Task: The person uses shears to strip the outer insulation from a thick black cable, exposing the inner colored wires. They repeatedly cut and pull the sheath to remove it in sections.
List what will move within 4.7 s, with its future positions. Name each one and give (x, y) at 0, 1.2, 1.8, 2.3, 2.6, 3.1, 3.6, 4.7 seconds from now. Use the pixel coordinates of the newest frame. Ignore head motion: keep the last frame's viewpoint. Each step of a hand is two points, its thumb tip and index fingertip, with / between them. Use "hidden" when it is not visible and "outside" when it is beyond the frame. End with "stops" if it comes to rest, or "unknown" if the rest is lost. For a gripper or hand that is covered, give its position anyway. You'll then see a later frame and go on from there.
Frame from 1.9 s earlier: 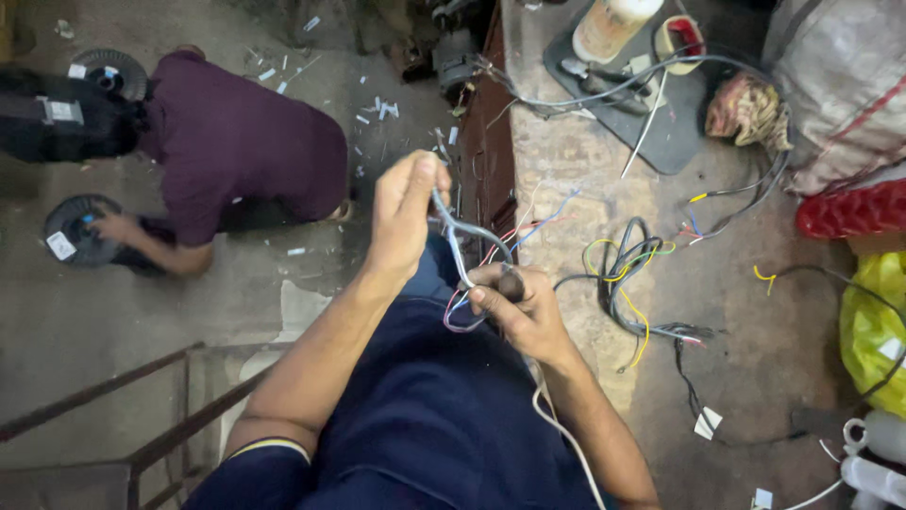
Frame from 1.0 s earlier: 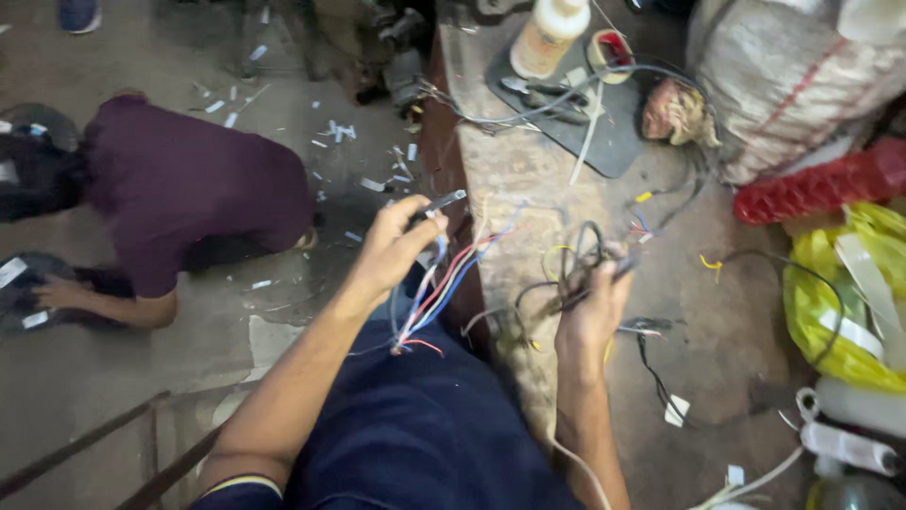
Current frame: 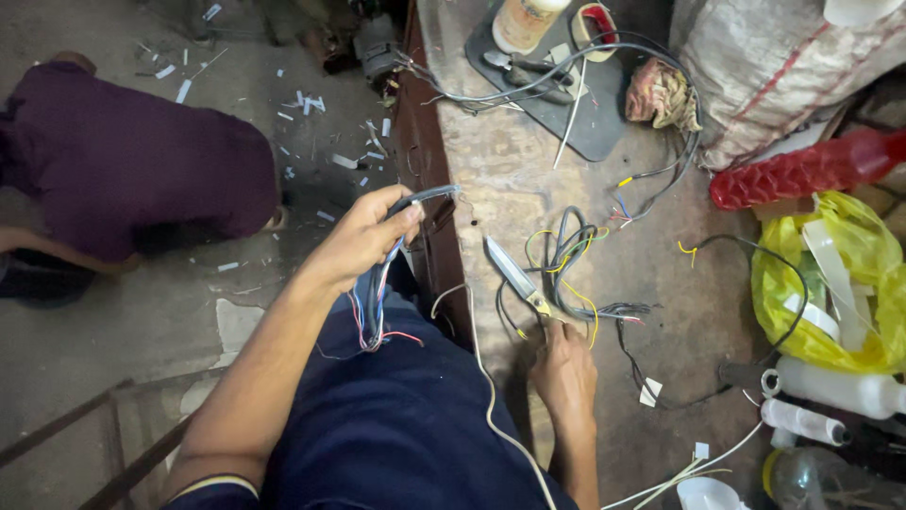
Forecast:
dark cable with colored inner wires: (385, 248) (397, 248) (389, 261) (385, 276) (382, 267) (386, 260) (412, 258) (422, 252)
large shears with brass handles: (535, 297) (451, 232) (447, 243) (452, 250) (449, 250) (450, 250) (485, 247) (528, 288)
left hand: (420, 209)/(418, 223) (425, 220)/(431, 211) (423, 228)/(428, 228) (428, 243)/(426, 245) (417, 239)/(431, 229) (417, 234)/(424, 232) (438, 234)/(440, 232) (428, 267)/(414, 246)
right hand: (546, 347)/(547, 323) (448, 304)/(478, 262) (449, 314)/(474, 268) (444, 311)/(476, 267) (446, 307)/(477, 276) (452, 309)/(480, 278) (484, 306)/(484, 290) (437, 263)/(438, 235)

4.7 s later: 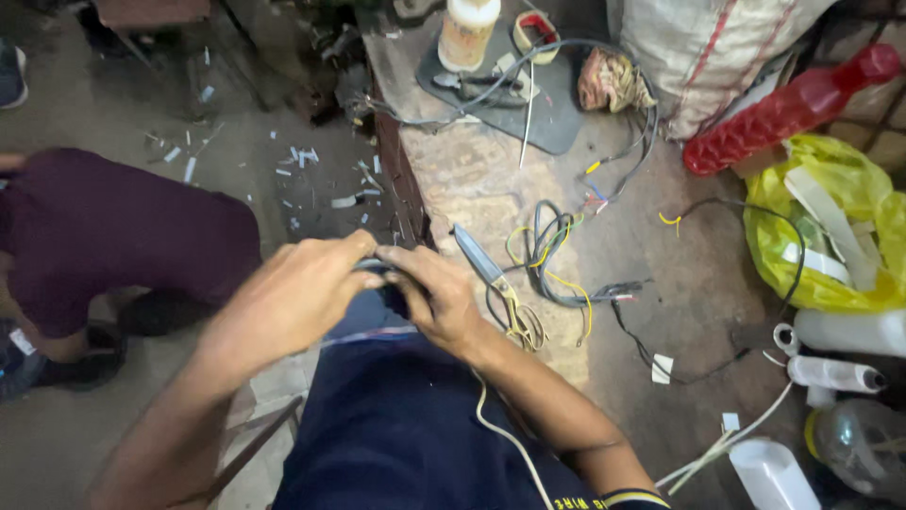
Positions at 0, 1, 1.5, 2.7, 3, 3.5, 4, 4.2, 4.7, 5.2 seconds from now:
dark cable with colored inner wires: (371, 266) (398, 205) (224, 152) (24, 350) (200, 253) (210, 239) (286, 232) (309, 233) (296, 243) (297, 249)
large shears with brass handles: (501, 288) (501, 288) (501, 288) (490, 281) (480, 281) (524, 280) (431, 355) (426, 342) (431, 335) (422, 337)
left hand: (375, 279)/(361, 262) (393, 243)/(401, 218) (127, 111)/(162, 122) outside/(23, 260) (132, 214)/(189, 234) (156, 206)/(225, 253) (245, 239)/(324, 275) (250, 224)/(316, 288) (243, 238)/(307, 284) (239, 248)/(308, 292)
right hand: (392, 275)/(385, 248) (448, 239)/(425, 249) (442, 294)/(440, 311) (497, 300)/(502, 284) (485, 293)/(480, 260) (517, 280)/(515, 260) (413, 364)/(417, 367) (416, 361)/(402, 352) (415, 353)/(402, 351) (414, 351)/(413, 356)

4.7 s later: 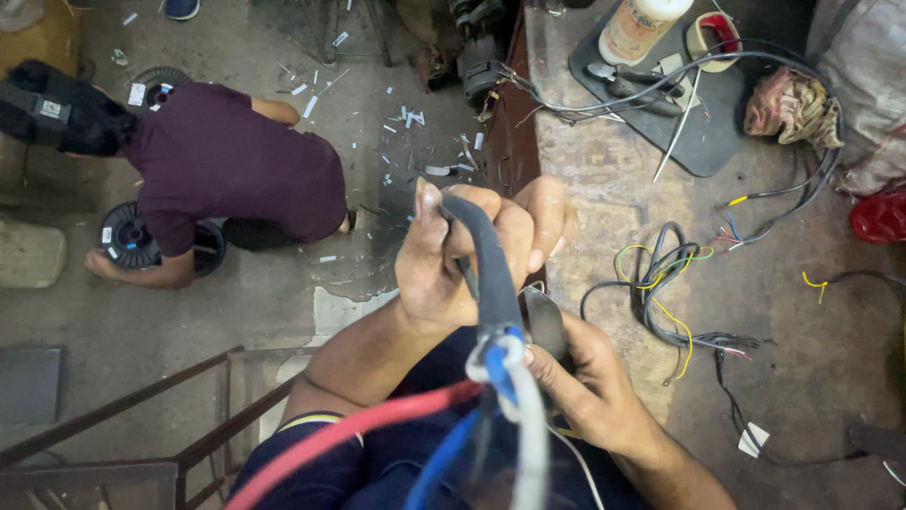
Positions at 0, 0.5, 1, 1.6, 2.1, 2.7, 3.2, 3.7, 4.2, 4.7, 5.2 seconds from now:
dark cable with colored inner wires: (464, 215) (469, 222) (485, 222) (508, 212) (515, 204) (512, 230) (515, 247) (513, 227) (520, 232) (522, 250) (526, 241)
large shears with brass handles: (545, 340) (531, 338) (531, 329) (530, 322) (530, 316) (540, 331) (546, 336) (535, 323) (563, 336) (556, 336) (539, 323)
left hand: (426, 199)/(456, 258) (426, 210)/(458, 267) (436, 207)/(462, 271) (467, 206)/(478, 272) (471, 205)/(487, 272) (465, 216)/(481, 280) (477, 241)/(494, 298) (467, 228)/(492, 291) (482, 233)/(505, 281) (488, 250)/(512, 291) (492, 251)/(515, 288)
right hand: (525, 354)/(507, 346) (521, 351)/(515, 354) (518, 343)/(512, 347) (517, 332)/(503, 321) (517, 320)/(521, 320) (521, 340)/(528, 364) (519, 339)/(527, 363) (518, 326)/(530, 316) (538, 347)/(548, 358) (532, 338)/(546, 362) (534, 332)/(539, 316)

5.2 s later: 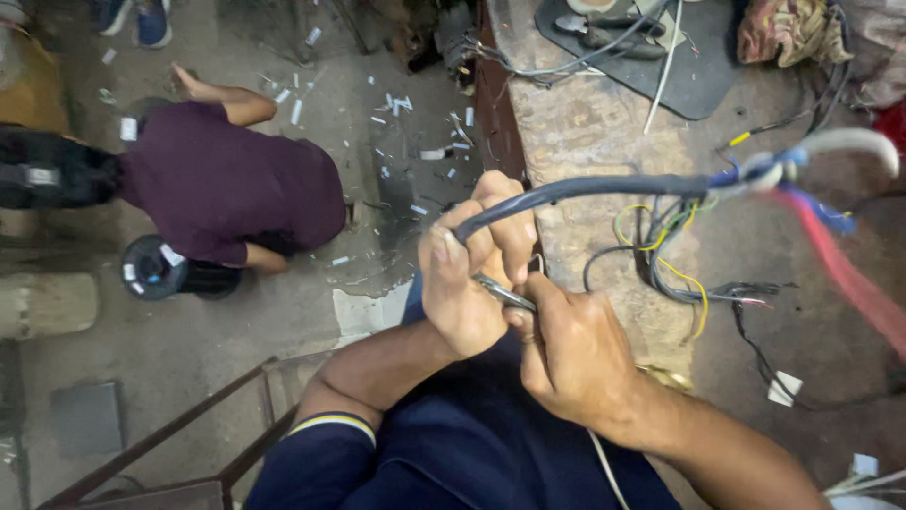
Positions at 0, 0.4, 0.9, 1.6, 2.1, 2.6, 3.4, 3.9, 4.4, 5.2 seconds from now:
dark cable with colored inner wires: (474, 224) (447, 197) (383, 210) (373, 242) (436, 276) (446, 274) (428, 271) (430, 301) (442, 325) (426, 298)
large shears with brass handles: (521, 302) (535, 295) (523, 329) (536, 346) (537, 339) (526, 327) (501, 326) (533, 334) (522, 327) (507, 331)
left hand: (432, 242)/(477, 273) (402, 199)/(455, 236) (332, 191)/(397, 249) (345, 248)/(395, 279) (394, 273)/(451, 300) (398, 282)/(443, 301) (381, 286)/(423, 307) (386, 308)/(432, 320) (402, 336)/(447, 339) (381, 302)/(422, 332)
right hand: (518, 311)/(522, 294) (500, 308)/(516, 289) (504, 338)/(508, 317) (514, 354)/(526, 372) (514, 351)/(525, 365) (505, 346)/(498, 336) (497, 334)/(499, 321) (525, 375)/(512, 353) (508, 353)/(508, 347) (507, 347)/(504, 336)

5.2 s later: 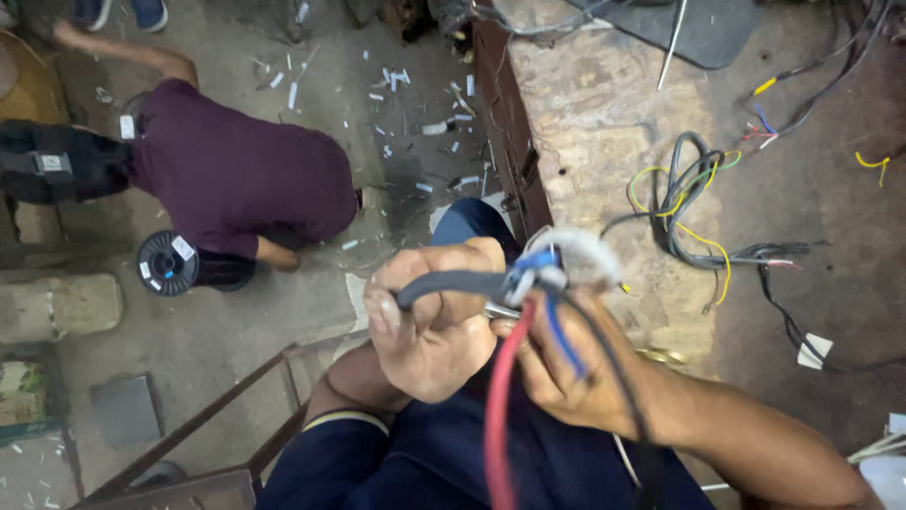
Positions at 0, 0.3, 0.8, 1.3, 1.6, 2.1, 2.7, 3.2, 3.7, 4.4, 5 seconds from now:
dark cable with colored inner wires: (422, 286) (405, 261) (448, 282) (456, 286) (459, 275) (454, 273) (411, 191) (455, 238) (465, 266) (461, 230) (497, 196)
large shears with brass handles: (512, 313) (515, 312) (522, 313) (523, 309) (528, 309) (518, 311) (553, 308) (539, 303) (562, 291) (528, 299) (597, 303)
left hand: (372, 294)/(421, 320) (364, 274)/(412, 306) (409, 287)/(443, 317) (423, 293)/(450, 317) (421, 288)/(456, 312) (414, 286)/(448, 315) (409, 216)/(431, 241) (492, 275)/(486, 231) (461, 300)/(466, 230) (461, 209)/(477, 216) (484, 192)/(516, 203)
right hand: (513, 329)/(510, 319) (518, 329)/(525, 324) (512, 334)/(505, 315) (507, 329)/(499, 320) (509, 325)/(517, 325) (507, 328)/(505, 303) (499, 301)/(500, 296) (506, 289)/(505, 287) (543, 281)/(535, 267) (506, 299)/(497, 277) (571, 232)/(574, 208)

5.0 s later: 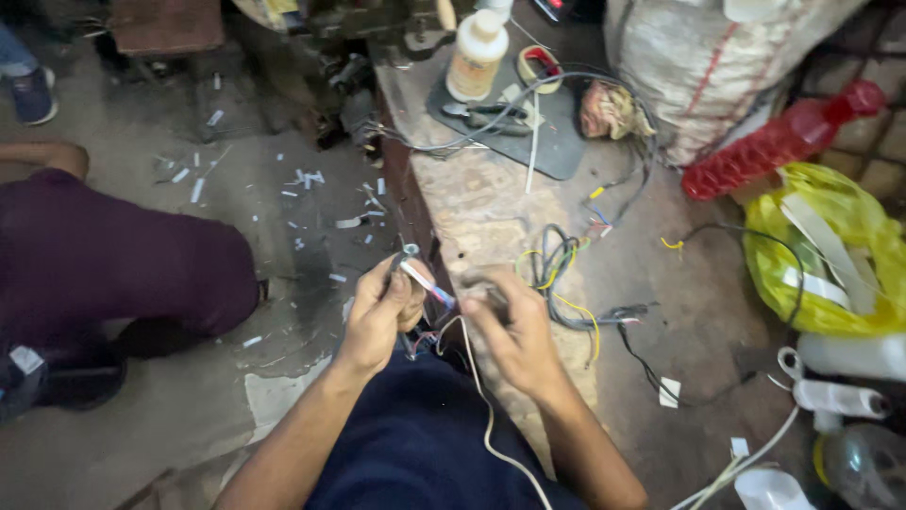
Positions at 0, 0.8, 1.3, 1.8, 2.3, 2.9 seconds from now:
dark cable with colored inner wires: (411, 276) (404, 286) (413, 283) (408, 291) (447, 309) (435, 319)
large shears with brass handles: (500, 365) (546, 367) (546, 370) (553, 380) (479, 325) (477, 332)
left hand: (399, 273)/(426, 282) (404, 264)/(422, 286) (413, 259)/(425, 287) (417, 272)/(435, 283) (449, 313)/(459, 322) (444, 324)/(457, 323)
right hand: (474, 302)/(474, 284) (553, 406)/(562, 380) (572, 423)/(577, 393) (536, 414)/(548, 373) (488, 402)/(487, 350) (459, 402)/(493, 343)

